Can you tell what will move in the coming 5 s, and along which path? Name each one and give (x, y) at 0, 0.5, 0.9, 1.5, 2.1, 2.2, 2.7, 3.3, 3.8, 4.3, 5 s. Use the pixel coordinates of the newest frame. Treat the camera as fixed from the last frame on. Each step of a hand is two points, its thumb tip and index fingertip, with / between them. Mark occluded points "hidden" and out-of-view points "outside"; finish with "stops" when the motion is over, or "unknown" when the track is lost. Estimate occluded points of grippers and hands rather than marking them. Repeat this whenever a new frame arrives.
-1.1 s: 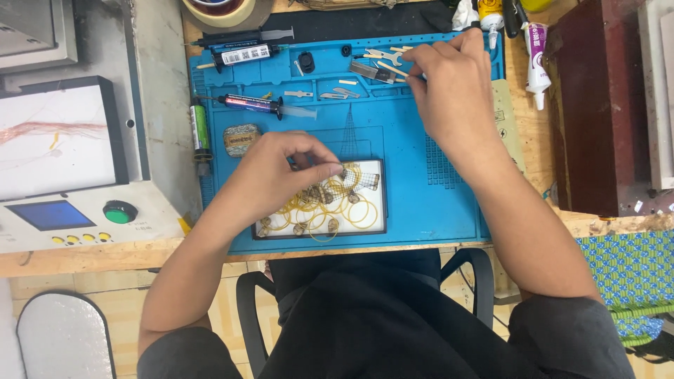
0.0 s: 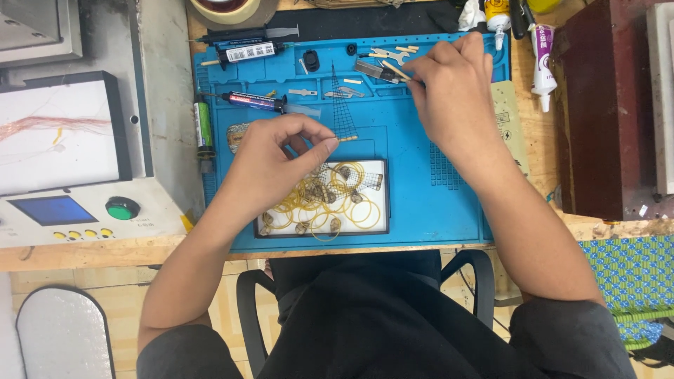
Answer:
triangular black mesh rigging piece: (342, 116) (339, 115) (344, 109) (340, 103) (338, 103) (339, 103) (348, 119) (375, 94) (389, 84) (465, 52) (413, 76)
thin wooden stick: (397, 72) (395, 70) (369, 104) (368, 115) (375, 81) (411, 47) (402, 57) stops
black-rimmed tray of rubber bands and small parts: (322, 198) (322, 198) (322, 198) (322, 198) (322, 198) (322, 198) (322, 198) (322, 198) (337, 182) (338, 181) (350, 185)
left hand: (334, 143)/(336, 146) (333, 142)/(335, 144) (330, 133)/(333, 134) (329, 131)/(330, 130) (329, 131)/(330, 132) (330, 132)/(332, 134) (333, 130)/(337, 126) (315, 215)/(309, 136) (320, 230)/(274, 177) (330, 225)/(275, 186) (253, 168)/(246, 128)
right hand: (408, 85)/(409, 66) (415, 71)/(420, 68) (379, 104)/(364, 93) (372, 114)/(358, 112) (390, 83)/(385, 80) (422, 49)/(416, 45) (360, 136)/(361, 88) (389, 98)/(394, 52) (403, 90)/(416, 27) (474, 65)/(492, 8) (422, 83)/(441, 18)

